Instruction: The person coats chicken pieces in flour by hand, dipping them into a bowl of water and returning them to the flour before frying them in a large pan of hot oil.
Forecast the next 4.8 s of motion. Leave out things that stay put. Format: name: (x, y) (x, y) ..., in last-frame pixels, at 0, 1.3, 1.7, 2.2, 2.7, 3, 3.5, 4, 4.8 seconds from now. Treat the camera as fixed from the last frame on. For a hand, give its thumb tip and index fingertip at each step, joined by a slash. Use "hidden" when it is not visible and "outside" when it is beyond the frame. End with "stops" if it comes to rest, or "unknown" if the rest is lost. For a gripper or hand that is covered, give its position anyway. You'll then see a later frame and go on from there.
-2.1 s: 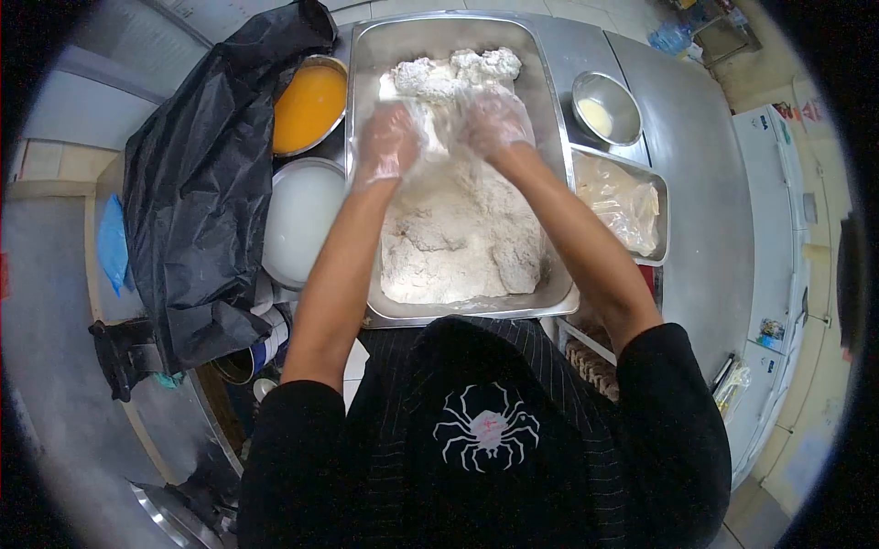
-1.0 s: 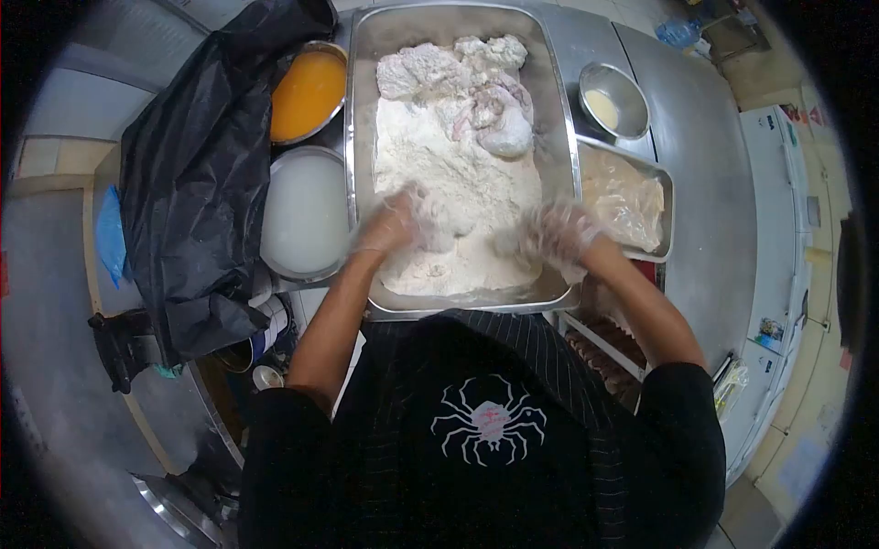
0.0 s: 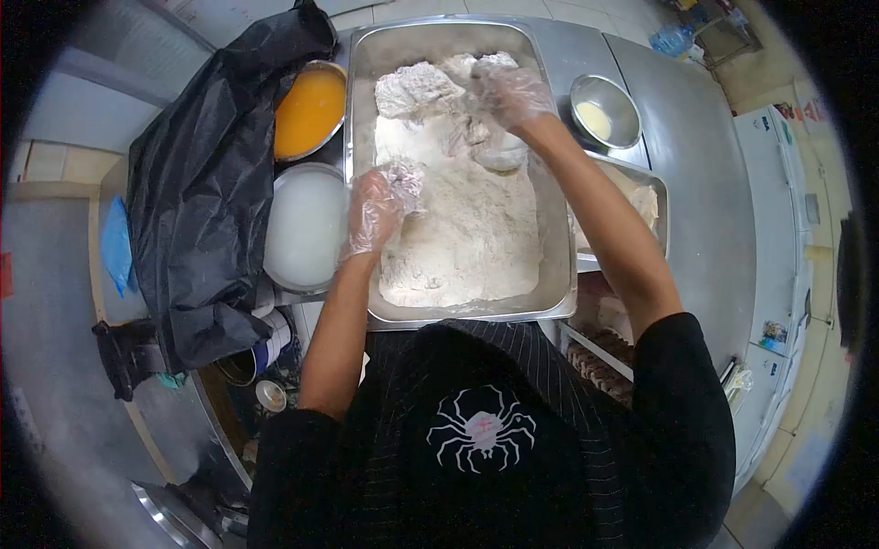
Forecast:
floured chicken piece: (402, 183) (459, 234) (448, 222) (465, 71) hidden hidden hidden hidden hidden
handful of raw chicken pieces: (450, 133) (450, 133) (450, 133) (450, 133) (460, 144) (432, 157) (443, 240) (442, 210) (420, 209)
bunch of large raw chicken pieces: (497, 145) (497, 145) (497, 145) (497, 145) (498, 147) (500, 170) (509, 216) (506, 238) (480, 180)
left hand: (396, 186)/(390, 175) (444, 235)/(451, 206) (436, 217)/(438, 191) (421, 176)/(419, 164) (466, 136)/(463, 139) (415, 155)/(417, 134) (426, 231)/(437, 215) (430, 204)/(436, 188) (396, 208)/(396, 199)
right hand: (480, 99)/(487, 86) (490, 230)/(473, 205) (481, 225)/(471, 205) (471, 90)/(466, 74) (491, 151)/(500, 138) (514, 171)/(512, 169) (521, 209)/(528, 191) (518, 240)/(511, 222) (501, 176)/(500, 165)

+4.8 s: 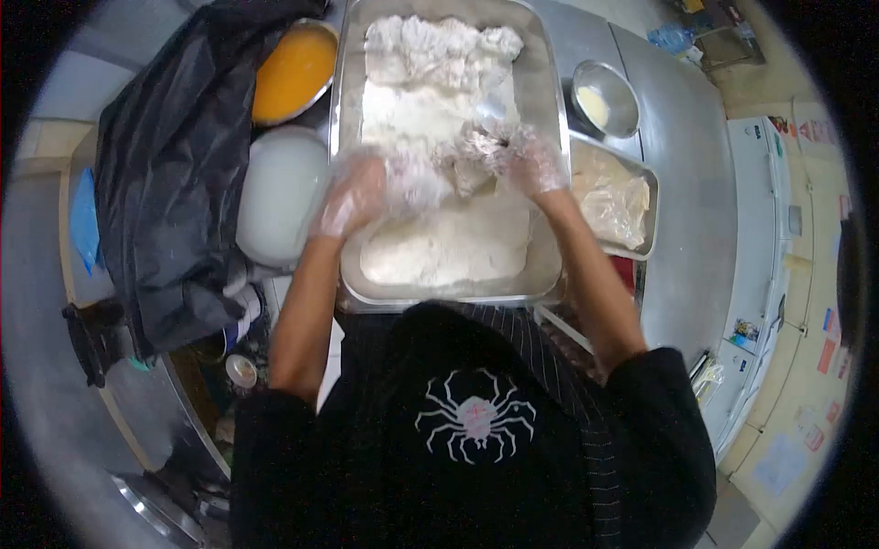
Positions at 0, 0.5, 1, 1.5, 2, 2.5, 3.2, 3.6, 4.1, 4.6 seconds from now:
handful of raw chicken pieces: (412, 183) (403, 162) (259, 199) (243, 211) (253, 206) (246, 213) (213, 226) (210, 220) (235, 215) (237, 215)
bunch of large raw chicken pieces: (481, 156) (510, 149) (324, 80) (262, 177) (282, 181) (278, 176) (252, 172) (244, 167) (257, 178) (256, 188)
left hand: (386, 180)/(385, 170) (390, 195)/(365, 149) (255, 212)/(238, 196) (231, 230)/(234, 227) (240, 222)/(239, 219) (239, 218)/(236, 222) (197, 243)/(199, 235) (190, 242)/(192, 233) (217, 228)/(215, 226) (219, 224)/(216, 227)
right hand: (501, 153)/(501, 141) (531, 136)/(521, 114) (364, 63)/(333, 28) (246, 167)/(237, 166) (268, 187)/(274, 174) (264, 176)/(270, 167) (219, 148)/(222, 141) (211, 147)/(216, 133) (238, 180)/(249, 165) (246, 179)/(252, 168)

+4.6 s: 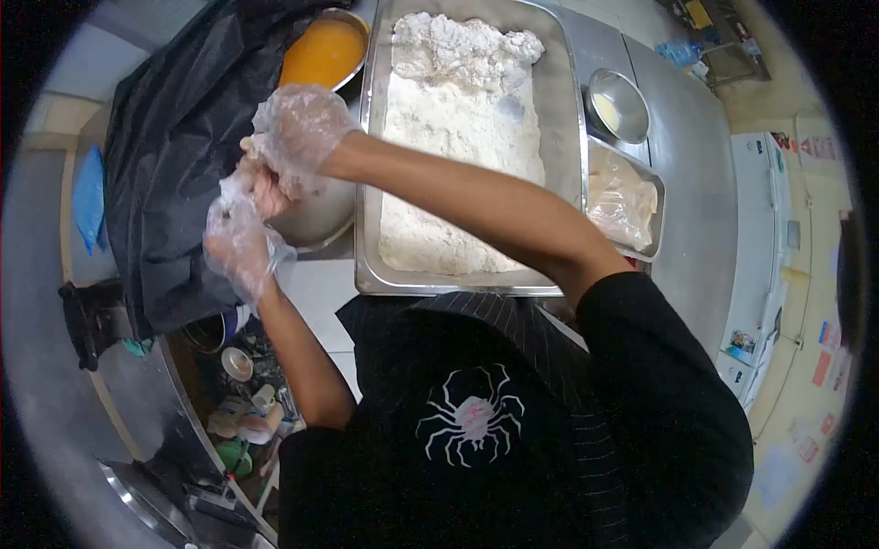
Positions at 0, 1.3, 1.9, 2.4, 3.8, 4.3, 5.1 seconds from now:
handful of raw chicken pieces: (261, 187) (453, 141) (453, 141) hidden hidden hidden hidden
bunch of large raw chicken pieces: (282, 162) (503, 144) (503, 144) hidden hidden hidden hidden
left hand: (242, 193)/(237, 198) (443, 190)/(420, 186) (470, 176)/(475, 189) (421, 150)/(415, 157) (438, 157)/(426, 155) (447, 179)/(440, 141) (437, 158)/(439, 142)
right hand: (278, 147)/(284, 138) (503, 231)/(510, 218) (490, 229)/(482, 220) (507, 192)/(508, 184) (504, 167)/(516, 149) (475, 192)/(457, 162) (510, 181)/(510, 159)

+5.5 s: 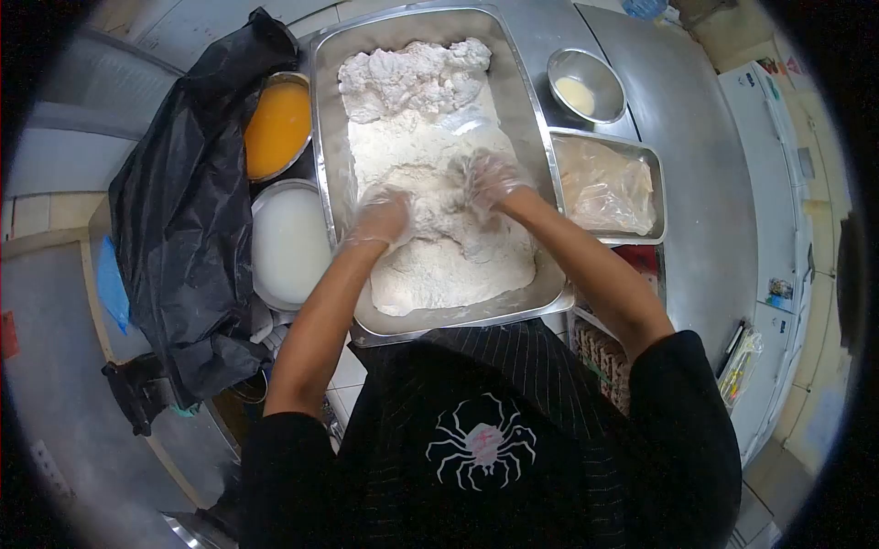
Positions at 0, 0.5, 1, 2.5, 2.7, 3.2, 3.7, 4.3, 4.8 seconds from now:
floured chicken piece: hidden hidden hidden hidden (419, 243) (386, 158) (380, 133) stops
left hand: (403, 208)/(397, 201) (399, 226)/(399, 201) (414, 266)/(407, 258) (422, 279)/(413, 277) (427, 257)/(416, 257) (387, 182)/(379, 169) (426, 242)/(429, 231) (405, 222)/(395, 205) (411, 221)/(412, 202)
right hand: (471, 213)/(474, 177) (496, 222)/(490, 196) (503, 249)/(495, 238) (476, 285)/(480, 279) (479, 265)/(485, 257) (468, 257)/(471, 237) (471, 254)/(474, 245) (423, 183)/(432, 160) (439, 192)/(443, 166)

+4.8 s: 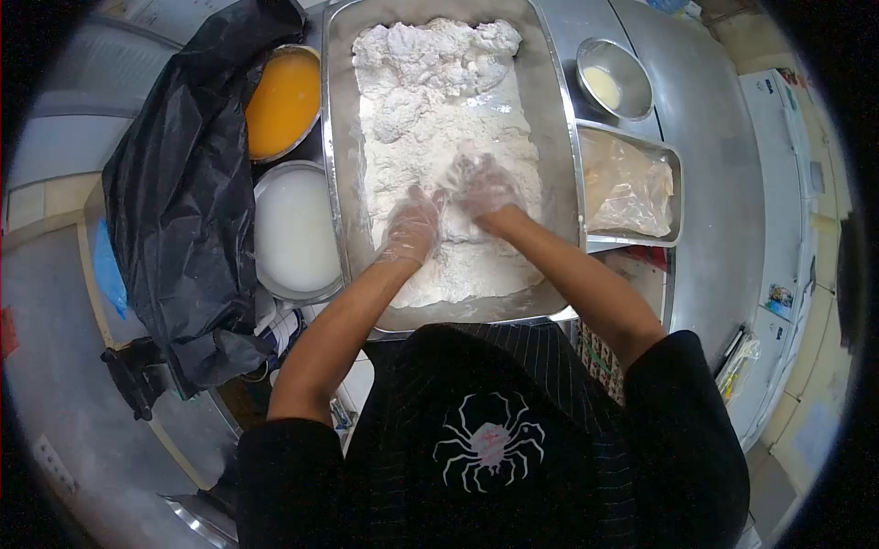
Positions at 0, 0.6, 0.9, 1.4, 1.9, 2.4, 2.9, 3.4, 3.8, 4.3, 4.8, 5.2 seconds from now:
floured chicken piece: (398, 114) (398, 114) (394, 106) (401, 114) (408, 120) (416, 115) (421, 115) (416, 117) (421, 124) hidden hidden hidden
floured chicken piece: hidden (462, 147) (462, 147) (468, 172) (451, 124) (452, 127) (477, 125) (475, 129) (481, 131) (499, 87) stops
left hand: (427, 210)/(428, 188) (406, 124)/(387, 120) (396, 114)/(398, 113) (381, 98)/(396, 89) (397, 95)/(408, 88) (403, 106)/(411, 86) (401, 110)/(406, 93) (400, 123)/(408, 96) (394, 133)/(407, 102) (420, 163)/(405, 127) (425, 206)/(418, 175) (423, 200)/(412, 189)
right hand: (459, 181)/(463, 153) (451, 78)/(467, 65) (455, 60)/(471, 49) (476, 177)/(470, 150) (437, 136)/(431, 116) (444, 149)/(447, 103) (482, 108)/(476, 87) (494, 107)/(477, 91) (499, 118)/(494, 94) (494, 89)/(492, 75) (482, 198)/(472, 164) (476, 191)/(478, 185)

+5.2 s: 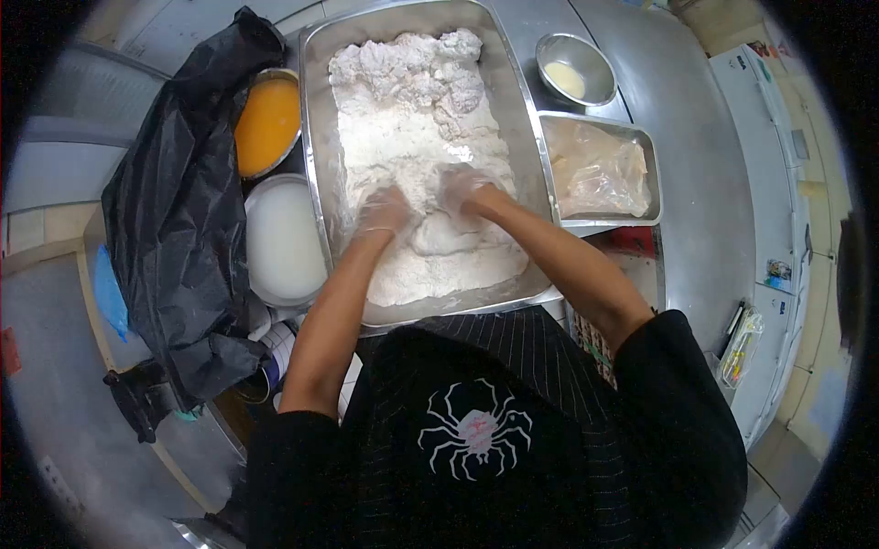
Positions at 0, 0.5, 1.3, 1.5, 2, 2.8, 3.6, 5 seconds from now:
floured chicken piece: (409, 195) (399, 191) (392, 200) (390, 195) (387, 206) (411, 120) stops
floured chicken piece: (448, 185) (434, 178) (445, 194) (439, 190) (450, 185) (452, 122) stops
flat floured chicken piece: (446, 236) (446, 236) (446, 236) (446, 236) (446, 236) (458, 245) (414, 233) (405, 224)
left hand: (402, 201)/(391, 193) (402, 208)/(392, 199) (397, 221)/(387, 198) (403, 213)/(399, 207) (393, 215)/(376, 207) (444, 241)/(442, 223) (400, 226)/(391, 217) (391, 218)/(391, 221)
right hand: (449, 187)/(452, 182) (434, 194)/(432, 177) (444, 209)/(439, 192) (429, 202)/(435, 180) (459, 187)/(458, 180) (478, 231)/(470, 208) (473, 253)/(469, 229) (422, 214)/(418, 209)

